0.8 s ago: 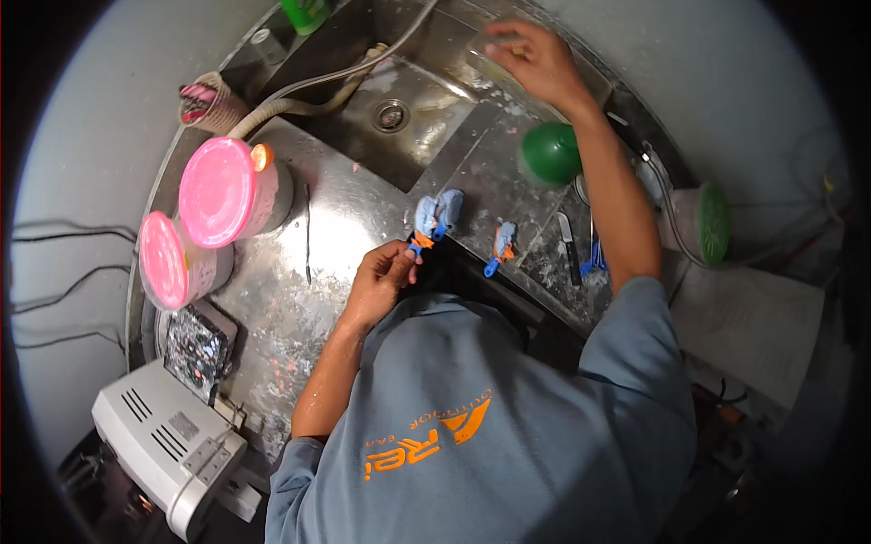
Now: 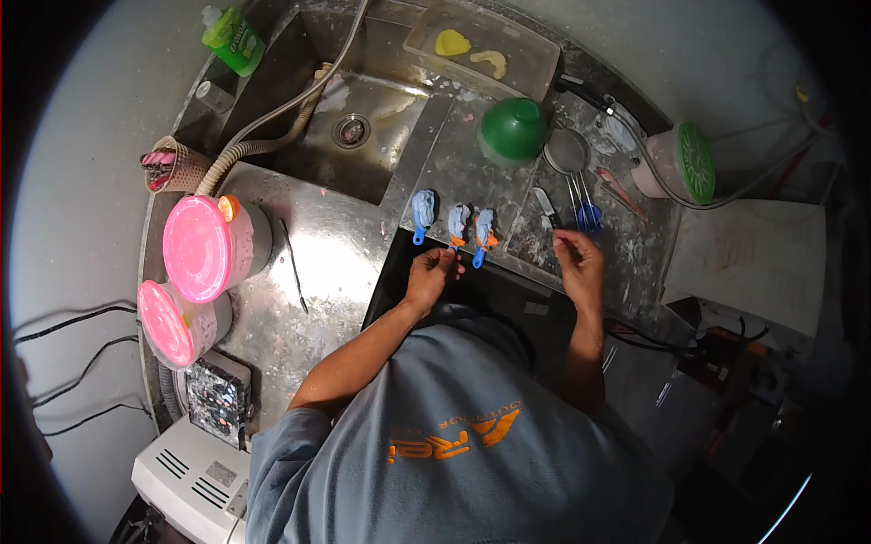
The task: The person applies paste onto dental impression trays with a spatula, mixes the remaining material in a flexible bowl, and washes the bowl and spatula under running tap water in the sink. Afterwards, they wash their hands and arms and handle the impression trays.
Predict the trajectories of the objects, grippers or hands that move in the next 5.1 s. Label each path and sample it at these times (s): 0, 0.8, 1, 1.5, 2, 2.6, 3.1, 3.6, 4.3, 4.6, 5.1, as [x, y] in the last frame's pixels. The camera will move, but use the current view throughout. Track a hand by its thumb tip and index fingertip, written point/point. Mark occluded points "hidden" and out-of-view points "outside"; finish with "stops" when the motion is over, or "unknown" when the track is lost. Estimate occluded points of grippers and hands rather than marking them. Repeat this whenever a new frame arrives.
blue impression tray with pale blue paste and orange flap: [485, 233] [485, 232] [491, 234] [482, 200] [383, 162] [304, 142] [284, 153] [273, 186] [279, 209] [278, 213] [297, 219]
left hand: [453, 249]/[460, 261] [482, 258]/[491, 276] [487, 259]/[495, 279] [466, 241]/[480, 268] [376, 197]/[396, 206] [313, 181]/[332, 183] [299, 184]/[320, 184] [296, 215]/[312, 214] [295, 233]/[311, 235] [296, 233]/[311, 233] [314, 246]/[330, 247]
right hand: [558, 242]/[559, 234] [581, 273]/[583, 269] [583, 276]/[585, 272] [524, 225]/[513, 208] [424, 176]/[394, 158] outside outside outside [293, 207]/[255, 183] [301, 212]/[268, 189] [334, 6]/[335, 3]

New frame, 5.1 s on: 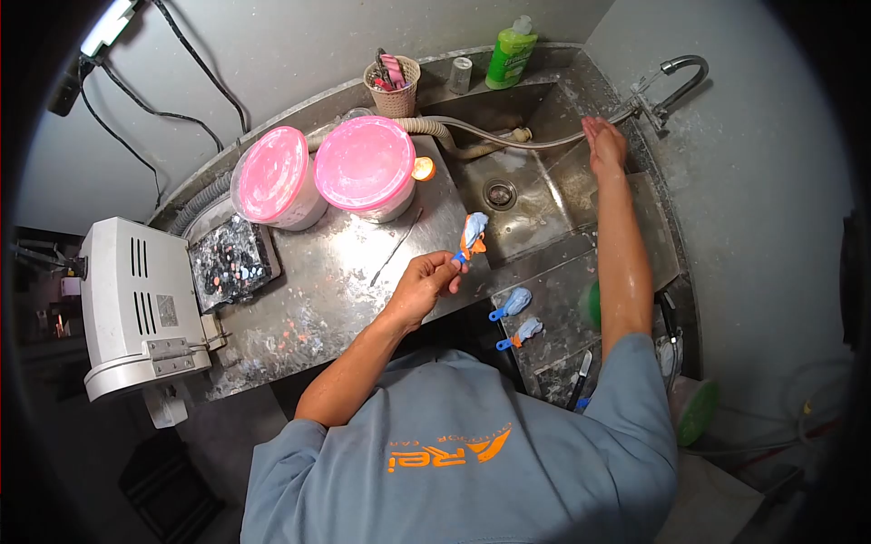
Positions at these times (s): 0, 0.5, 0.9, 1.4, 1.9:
blue impression tray with pale blue paste and orange flap: [472, 237] [455, 232] [446, 233] [463, 241] [521, 310]
left hand: [460, 261]/[467, 273] [441, 257]/[449, 271] [434, 259]/[444, 269] [451, 267]/[458, 276] [503, 330]/[502, 339]
right hand: [594, 119]/[594, 116] [619, 106]/[606, 102] [654, 117]/[660, 116] [656, 115]/[684, 119] [669, 319]/[695, 313]

